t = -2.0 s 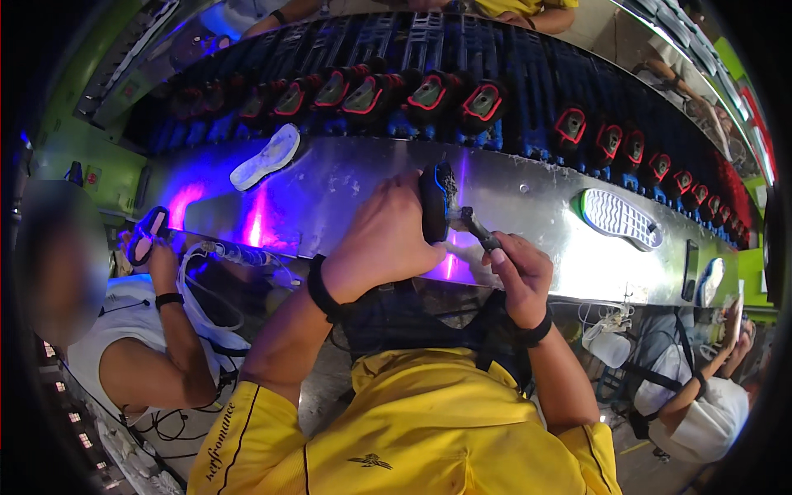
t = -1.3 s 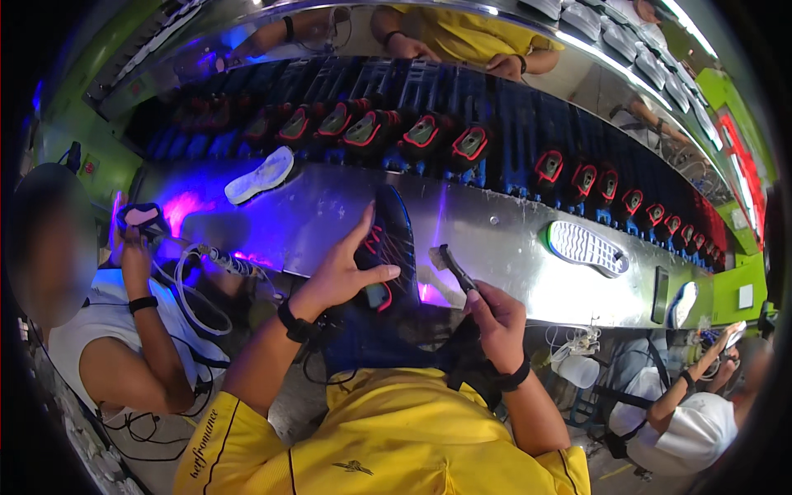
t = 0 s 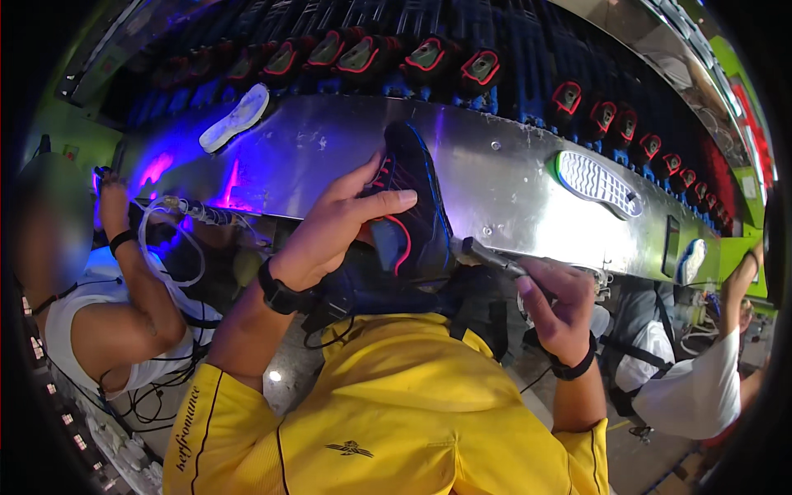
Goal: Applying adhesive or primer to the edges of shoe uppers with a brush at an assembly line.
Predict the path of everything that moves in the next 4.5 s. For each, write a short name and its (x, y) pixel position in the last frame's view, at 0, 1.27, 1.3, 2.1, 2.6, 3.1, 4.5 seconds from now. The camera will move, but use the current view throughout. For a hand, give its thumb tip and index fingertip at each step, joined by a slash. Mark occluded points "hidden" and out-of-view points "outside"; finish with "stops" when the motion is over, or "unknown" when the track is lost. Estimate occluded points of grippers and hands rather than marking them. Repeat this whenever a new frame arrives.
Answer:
adhesive brush: (493, 259) (546, 231) (547, 231) (634, 212) (646, 227) (643, 224) (431, 211)
black shoe upper with red trim: (411, 204) (462, 231) (463, 229) (592, 167) (584, 84) (563, 85) (563, 85)
black shoe upper with red trim: (480, 68) (480, 68) (480, 68) (480, 68) (480, 68) (467, 68) (383, 249)
left hand: (409, 192)/(409, 154) (445, 226)/(477, 253) (447, 226)/(479, 254) (594, 146)/(590, 137) (602, 86)/(593, 68) (527, 57)/(521, 39) (387, 254)/(376, 218)
right hand: (521, 283)/(519, 267) (569, 250)/(566, 226) (568, 249)/(565, 226) (639, 239)/(632, 233) (652, 247)/(643, 241) (651, 247)/(640, 238) (448, 230)/(443, 232)

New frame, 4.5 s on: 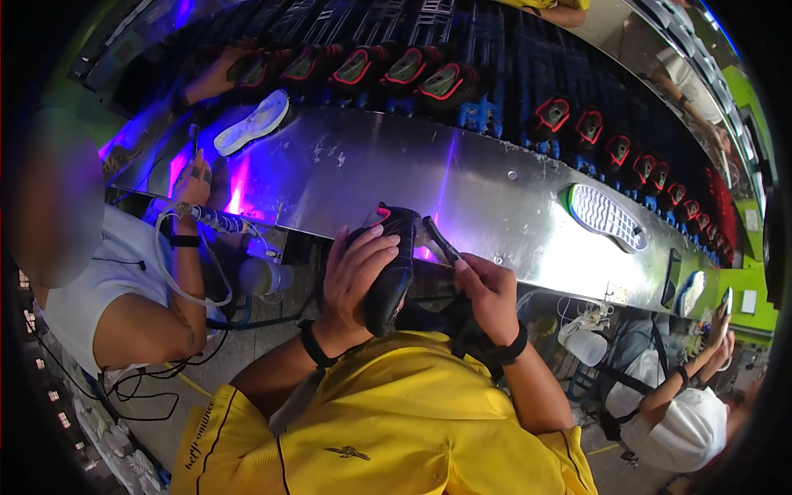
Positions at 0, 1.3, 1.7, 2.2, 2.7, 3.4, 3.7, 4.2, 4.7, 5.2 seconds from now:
adhesive brush: (442, 243) (511, 300) (518, 266) (494, 211) (463, 221) (478, 255) (501, 238) (494, 283) (518, 281) (548, 260)
black shoe upper with red trim: (390, 269) (432, 255) (448, 227) (433, 190) (414, 169) (417, 240) (429, 256) (425, 227) (435, 229) (452, 237)
left hand: (398, 284)/(392, 252) (452, 269)/(455, 222) (441, 252)/(454, 190) (434, 218)/(429, 155) (412, 203)/(400, 132) (421, 257)/(409, 183) (434, 286)/(433, 199) (432, 249)/(424, 179) (441, 212)/(439, 177) (436, 203)/(452, 225)
right hand: (457, 263)/(452, 263) (521, 327)/(520, 311) (539, 294)/(541, 273) (504, 236)/(504, 217) (476, 242)/(475, 229) (491, 282)/(486, 271) (514, 269)/(514, 255) (512, 305)/(508, 291) (541, 306)/(540, 290) (577, 286)/(581, 260)

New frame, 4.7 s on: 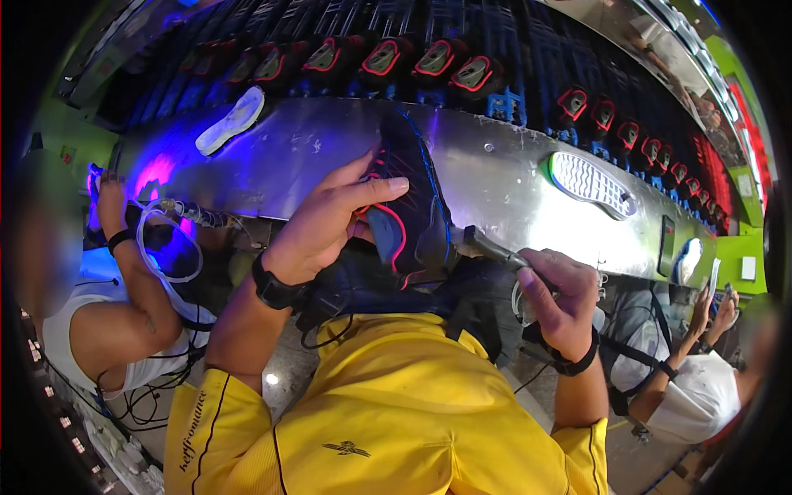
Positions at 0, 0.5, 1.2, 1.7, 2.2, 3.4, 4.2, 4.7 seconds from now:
adhesive brush: (494, 249) (523, 224) (544, 214) (553, 222) (615, 208) (617, 244) (431, 207) (403, 219)
black shoe upper with red trim: (411, 204) (433, 212) (454, 217) (469, 220) (558, 162) (541, 82) stops
black shoe upper with red trim: (474, 73) (474, 73) (474, 73) (474, 73) (474, 73) (457, 71) (367, 238) (367, 245)
left hand: (403, 180)/(404, 147) (401, 173)/(422, 196) (426, 201)/(471, 235) (442, 202)/(486, 235) (561, 148)/(557, 129) (483, 23)/(482, 28) (359, 251)/(343, 204) (359, 257)/(342, 224)
right hand: (521, 275)/(519, 258) (558, 250)/(559, 221) (566, 233)/(565, 208) (570, 241)/(567, 225) (623, 234)/(612, 233) (621, 272)/(612, 265) (448, 231)/(443, 236) (419, 239)/(413, 242)

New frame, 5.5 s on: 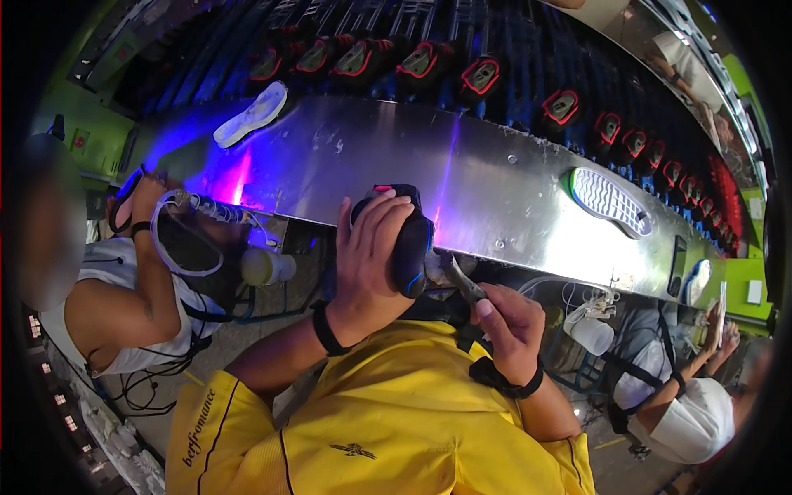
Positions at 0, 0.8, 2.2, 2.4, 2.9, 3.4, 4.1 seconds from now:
adhesive brush: (464, 281) (497, 221) (461, 205) (472, 233) (479, 247) (487, 265) (510, 251)
black shoe upper with red trim: (406, 241) (437, 195) (401, 207) (408, 223) (415, 225) (413, 201) (428, 197)
left hand: (412, 258)/(408, 205) (417, 212)/(425, 154) (401, 226)/(374, 149) (406, 238)/(389, 163) (416, 237)/(403, 160) (410, 202)/(395, 144) (424, 173)/(417, 135)
right hand: (475, 305)/(470, 294) (522, 246)/(522, 226) (481, 237)/(478, 230) (486, 260)/(484, 249) (498, 273)/(498, 260) (507, 288)/(507, 277) (538, 280)/(537, 263)

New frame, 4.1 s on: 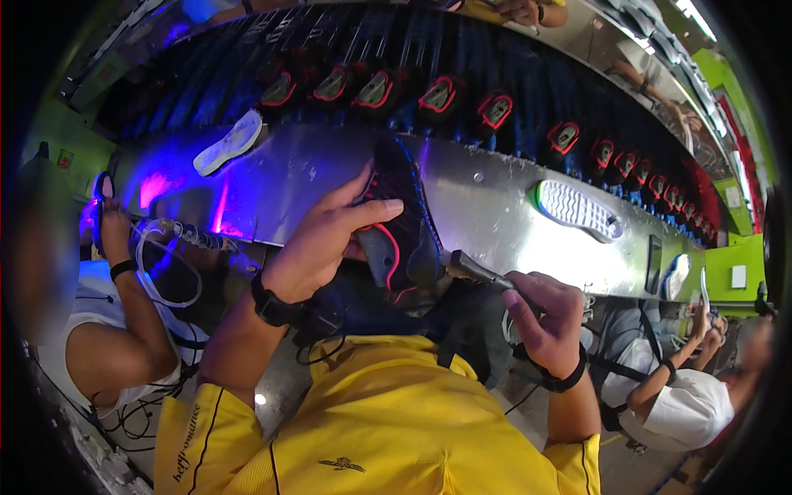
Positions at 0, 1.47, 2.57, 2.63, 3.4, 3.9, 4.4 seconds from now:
adhesive brush: (480, 270) (524, 229) (579, 233) (566, 235) (593, 257) (592, 260) (523, 259)
black shoe upper with red trim: (402, 223) (440, 225) (528, 222) (541, 233) (564, 111) (539, 116) (539, 116)
black shoe upper with red trim: (496, 110) (496, 110) (496, 110) (496, 110) (473, 109) (456, 108) (388, 169)
left hand: (396, 204)/(390, 165) (422, 228)/(457, 260) (503, 202)/(527, 237) (524, 199)/(542, 230) (579, 116)/(572, 101) (494, 99)/(496, 73) (418, 183)/(399, 129)
right hand: (507, 295)/(506, 280) (545, 247)/(543, 225) (586, 262)/(583, 253) (585, 260)/(580, 255) (596, 279)/(586, 273) (590, 294)/(585, 278) (534, 292)/(532, 274)

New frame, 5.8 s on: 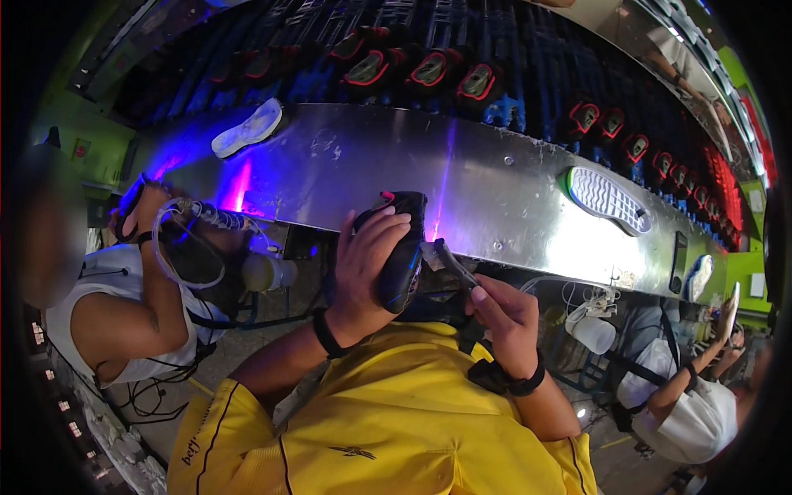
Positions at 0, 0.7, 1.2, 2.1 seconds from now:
adhesive brush: (455, 266) (487, 270) (466, 208) (437, 208)
black shoe upper with red trim: (398, 251) (424, 228) (408, 179) (353, 166)
left hand: (410, 266)/(404, 226) (423, 246)/(421, 186) (400, 209)/(402, 145) (367, 203)/(349, 127)
right hand: (472, 293)/(464, 286) (502, 300)/(502, 280) (485, 230)/(483, 209) (450, 236)/(452, 222)

